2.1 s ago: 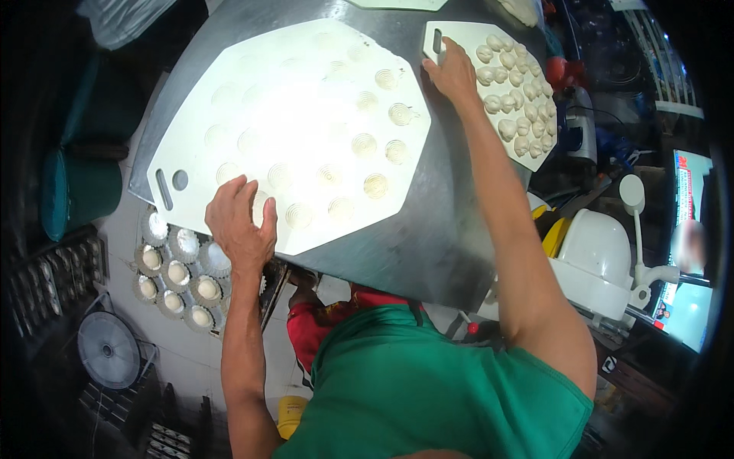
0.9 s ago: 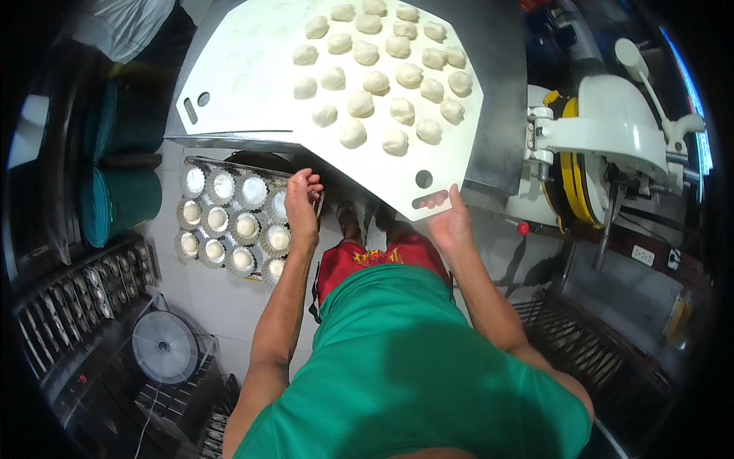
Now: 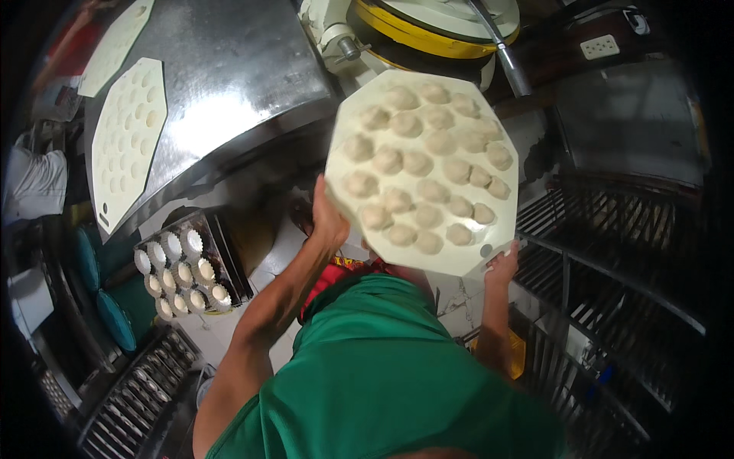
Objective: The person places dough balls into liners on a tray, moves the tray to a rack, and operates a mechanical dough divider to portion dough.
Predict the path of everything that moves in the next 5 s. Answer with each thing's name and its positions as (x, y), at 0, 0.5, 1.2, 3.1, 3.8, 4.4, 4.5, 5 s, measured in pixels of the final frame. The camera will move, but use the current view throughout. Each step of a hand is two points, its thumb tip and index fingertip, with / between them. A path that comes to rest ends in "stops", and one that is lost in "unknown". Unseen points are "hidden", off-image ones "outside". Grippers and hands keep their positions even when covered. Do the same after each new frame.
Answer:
white octagonal plate with dough balls: (422, 170) (457, 93) (440, 69) (445, 88) stops
long chrome press lever: hidden hidden hidden hidden hidden (632, 84) (613, 81) (500, 73)
short gray-handled cutting lever: (501, 48) (501, 48) (501, 48) (501, 48) (501, 48) (493, 50) (488, 49) (471, 48)
left hand: (322, 176)/(347, 164) (392, 103)/(398, 105) (371, 51)/(369, 66) outside outside (525, 105)/(525, 99) (526, 102)/(525, 97) (520, 100)/(516, 94)
right hand: (514, 239)/(504, 239) (520, 154)/(511, 154) (496, 96)/(487, 97) unknown

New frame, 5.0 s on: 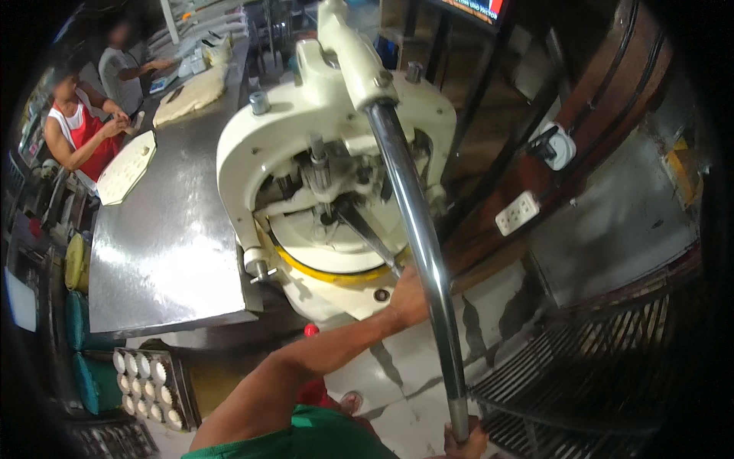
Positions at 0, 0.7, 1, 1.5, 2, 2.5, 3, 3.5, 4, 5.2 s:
long chrome press lever: (427, 258) (437, 265) (444, 255) (457, 258) (472, 256) (486, 254) (489, 256) (494, 251) (490, 261) (558, 299)
lever with red ball knob: (311, 330) (312, 327) (306, 328) (275, 347) (279, 346) (281, 347) (284, 349) (282, 345) (285, 342) (269, 337)
left hand: (442, 286)/(437, 282) (321, 337)/(319, 331) (314, 339)/(311, 333) (288, 350)/(285, 348) (290, 351)/(289, 346) (295, 346)/(292, 339) (300, 346)/(294, 337) (298, 345)/(296, 338) (301, 347)/(297, 338) (289, 328)/(284, 330)
right hand: (450, 423)/(463, 412) (450, 429)/(458, 422) (445, 428)/(458, 426) (452, 426)/(462, 425) (461, 428)/(467, 424) (462, 426)/(470, 430) (465, 426)/(470, 429) (467, 422)/(476, 419) (460, 424)/(471, 425) (477, 429)/(482, 418)

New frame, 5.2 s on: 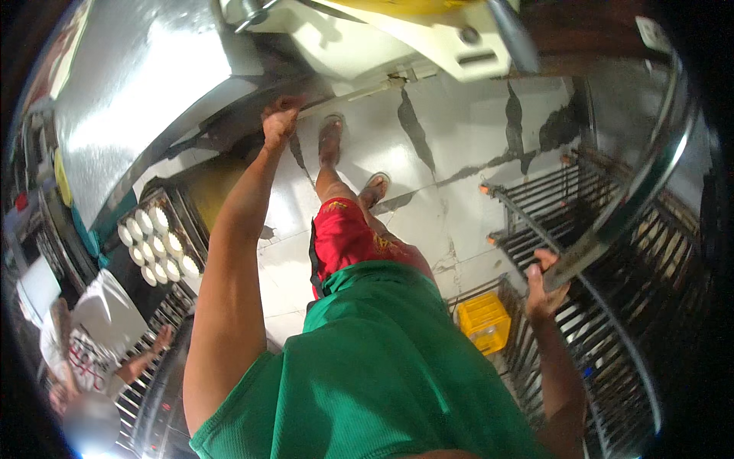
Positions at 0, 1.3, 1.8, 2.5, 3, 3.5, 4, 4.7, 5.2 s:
white octagonal plate with dough balls: (430, 29) (430, 29) (430, 29) (430, 29) (425, 40) (440, 147) (285, 205) (108, 163) (88, 171)
short gray-handled cutting lever: (505, 21) (505, 21) (505, 21) outside outside stops
lever with red ball knob: (281, 115) (342, 99) stops

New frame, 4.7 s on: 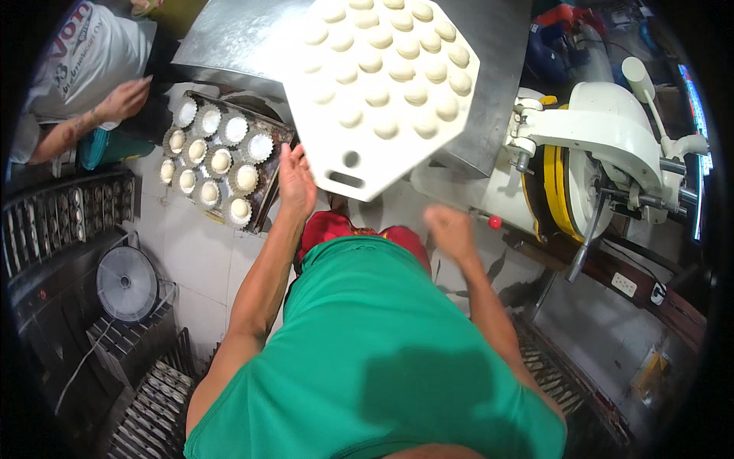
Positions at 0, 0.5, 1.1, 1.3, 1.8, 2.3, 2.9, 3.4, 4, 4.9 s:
white octagonal plate with dough balls: (381, 78) (346, 51) (280, 11) stops
dough ball: hidden (423, 62) (423, 62) (329, 23) (478, 125) (456, 86) (462, 93) (458, 80) (439, 79) (442, 53)
dough ball: hidden (296, 34) (296, 34) (296, 34) (298, 31) (387, 53) (398, 66) (398, 53) (384, 64) (376, 42)
left hand: (283, 144)/(314, 138) (239, 84)/(257, 83) (268, 93)/(256, 90) (288, 67)/(267, 49) (319, 38)/(314, 16) (405, 63)/(399, 57) (410, 71)/(406, 69) (408, 59)/(408, 56) (394, 61)/(394, 57) (386, 45)/(385, 41)
right hand: (437, 205)/(435, 204) (452, 55)/(444, 60) (338, 28)/(337, 8) (325, 27)/(321, 8) (467, 113)/(470, 98) (442, 79)/(448, 76) (451, 81)/(450, 76) (447, 69)/(447, 65) (428, 66)/(428, 62) (432, 42)/(432, 39)

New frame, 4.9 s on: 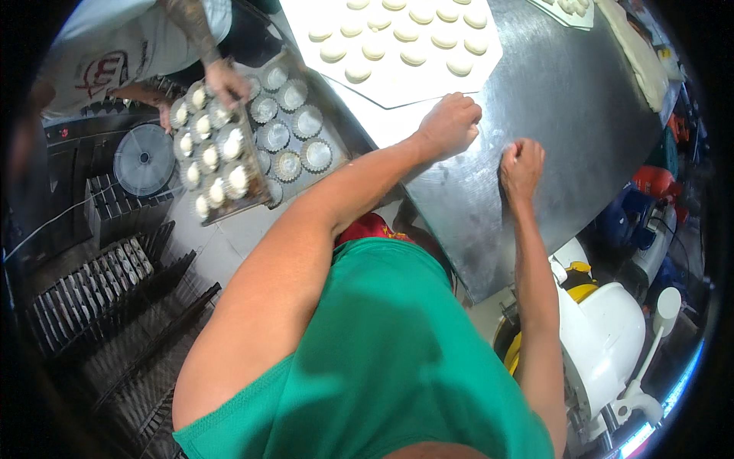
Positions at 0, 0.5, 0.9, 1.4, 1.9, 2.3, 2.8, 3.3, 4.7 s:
dough ball: (518, 158) (511, 155) (507, 139) (503, 167) (450, 84) (367, 68) hidden hidden hidden
dough ball: (461, 124) (458, 137) (441, 137) (449, 137) (409, 81) (334, 47) (334, 47) (334, 47) hidden
dough ball: hidden hidden hidden hidden hidden (326, 26) (389, 80) (450, 164) (459, 132)
dough ball: hidden hidden hidden hidden hidden hidden (459, 143) (500, 201) (502, 182)
left hand: (470, 129)/(472, 126) (469, 140)/(474, 120) (464, 127)/(454, 111) (483, 126)/(470, 110) (417, 95)/(414, 71) (335, 24)/(332, 13) (409, 89)/(399, 81) (460, 175)/(461, 167) (467, 140)/(474, 134)
right hand: (512, 150)/(515, 147) (498, 154)/(505, 149) (499, 123)/(508, 123) (507, 151)/(510, 148) (458, 85)/(466, 80) (375, 67)/(374, 53) (462, 145)/(463, 133) (490, 189)/(495, 190) (497, 171)/(500, 167)

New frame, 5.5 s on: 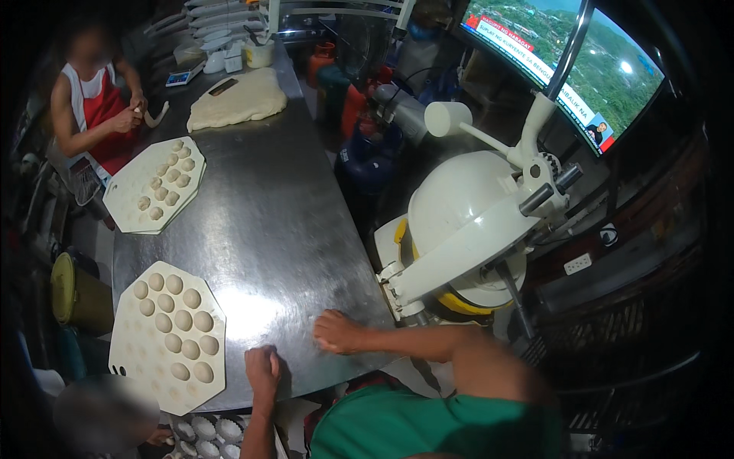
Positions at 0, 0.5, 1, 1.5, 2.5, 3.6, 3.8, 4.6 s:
dough ball: (265, 363) (263, 354) (274, 384) (279, 360) (289, 351) hidden hidden hidden
dough ball: (327, 332) (317, 326) (328, 351) (338, 323) (346, 320) (211, 321) (211, 321) hidden
left hand: (271, 356)/(271, 351) (269, 349)/(269, 344) (281, 376)/(278, 369) (250, 346)/(239, 338) (299, 353)/(281, 342) (292, 414)/(275, 409) (290, 396)/(276, 390) (225, 284)/(215, 278)
right hand: (320, 338)/(318, 332) (309, 330)/(308, 326) (322, 354)/(320, 352) (305, 301)/(312, 295) (352, 314)/(344, 305) (219, 303)/(215, 287) (329, 266)/(326, 244) (333, 269)/(330, 247)

